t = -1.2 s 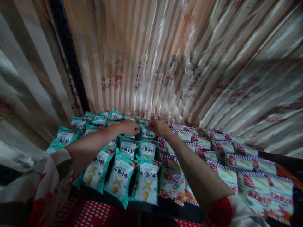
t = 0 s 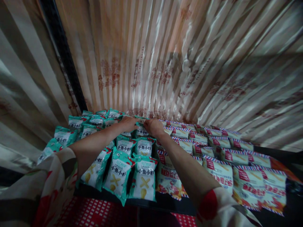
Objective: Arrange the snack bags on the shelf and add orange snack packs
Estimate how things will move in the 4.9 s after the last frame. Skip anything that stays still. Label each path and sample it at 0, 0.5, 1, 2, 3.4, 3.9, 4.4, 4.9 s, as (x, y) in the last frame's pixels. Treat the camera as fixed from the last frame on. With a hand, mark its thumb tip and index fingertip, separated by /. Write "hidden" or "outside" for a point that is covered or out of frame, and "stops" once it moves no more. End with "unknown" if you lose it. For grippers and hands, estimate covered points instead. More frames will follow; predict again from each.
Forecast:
teal and white snack bag: (117, 175) (117, 175) (117, 175) (117, 175) (117, 175) (117, 175) (117, 175) (119, 169)
left hand: (137, 127)/(139, 123) (136, 125)/(138, 125) (136, 125)/(137, 126) (136, 130)/(137, 133) (137, 148)/(141, 134) (136, 146)/(140, 140) (137, 140)/(140, 135) (124, 201)/(137, 185)
right hand: (145, 124)/(145, 126) (147, 123)/(146, 120) (163, 151)/(157, 145) (156, 144)/(149, 138) (153, 142)/(149, 138) (153, 139)/(148, 137) (153, 136)/(148, 133) (153, 135)/(149, 133)

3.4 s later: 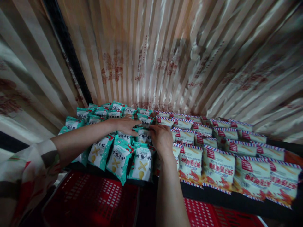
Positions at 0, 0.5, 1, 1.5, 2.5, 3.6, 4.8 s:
teal and white snack bag: (119, 158) (119, 158) (119, 158) (121, 153) (122, 154) stops
teal and white snack bag: (144, 136) (143, 137) (143, 136) (143, 134) (138, 134) (101, 140) (101, 140)
left hand: (138, 136)/(142, 124) (137, 134)/(141, 129) (137, 129)/(140, 125) (124, 178)/(135, 167) (126, 173)/(131, 164) (124, 173)/(128, 166) (123, 172)/(129, 163)
right hand: (153, 131)/(149, 128) (153, 128)/(148, 127) (153, 126)/(149, 123) (153, 125)/(150, 123) (150, 124)/(149, 122) (126, 137)/(128, 134) unknown

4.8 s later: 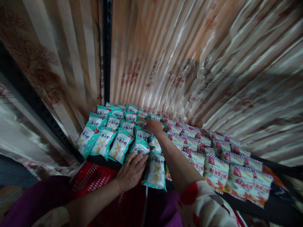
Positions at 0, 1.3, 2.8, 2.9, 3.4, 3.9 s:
teal and white snack bag: (156, 171) (156, 171) (163, 158) (161, 156) (157, 154) (157, 154)
teal and white snack bag: (154, 143) (158, 143) (162, 138) stops

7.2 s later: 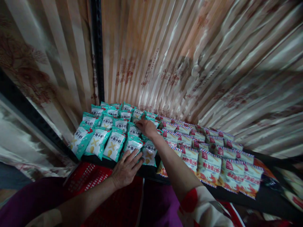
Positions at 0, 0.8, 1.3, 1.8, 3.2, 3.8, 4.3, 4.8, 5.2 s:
right hand: (138, 124)/(137, 125) (138, 120)/(140, 124) (144, 117)/(145, 121) (158, 120)/(156, 119) (154, 119)/(153, 120) (153, 115)/(154, 115) unknown

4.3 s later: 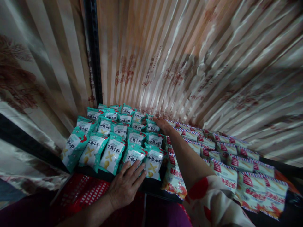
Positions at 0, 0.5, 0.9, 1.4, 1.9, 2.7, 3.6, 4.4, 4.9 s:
teal and white snack bag: (153, 163) (153, 163) (153, 163) (154, 163) (152, 160) (152, 164) (150, 158) stops
left hand: (139, 182)/(147, 173) (139, 182)/(147, 173) (139, 183)/(147, 174) (138, 183)/(147, 175) (144, 188)/(151, 178) (146, 182)/(153, 168) (144, 175)/(147, 162) (142, 176)/(144, 161) (143, 177)/(144, 160)

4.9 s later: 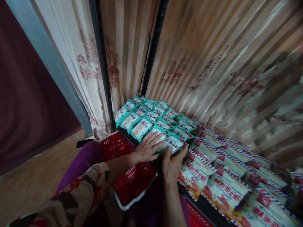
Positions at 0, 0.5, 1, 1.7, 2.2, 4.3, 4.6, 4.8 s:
right hand: (170, 147)/(187, 145) (168, 145)/(186, 143) (165, 144)/(188, 148) (167, 144)/(186, 148) (167, 144)/(184, 147) (173, 144)/(182, 145) (172, 145)/(182, 147) (176, 145)/(186, 147)

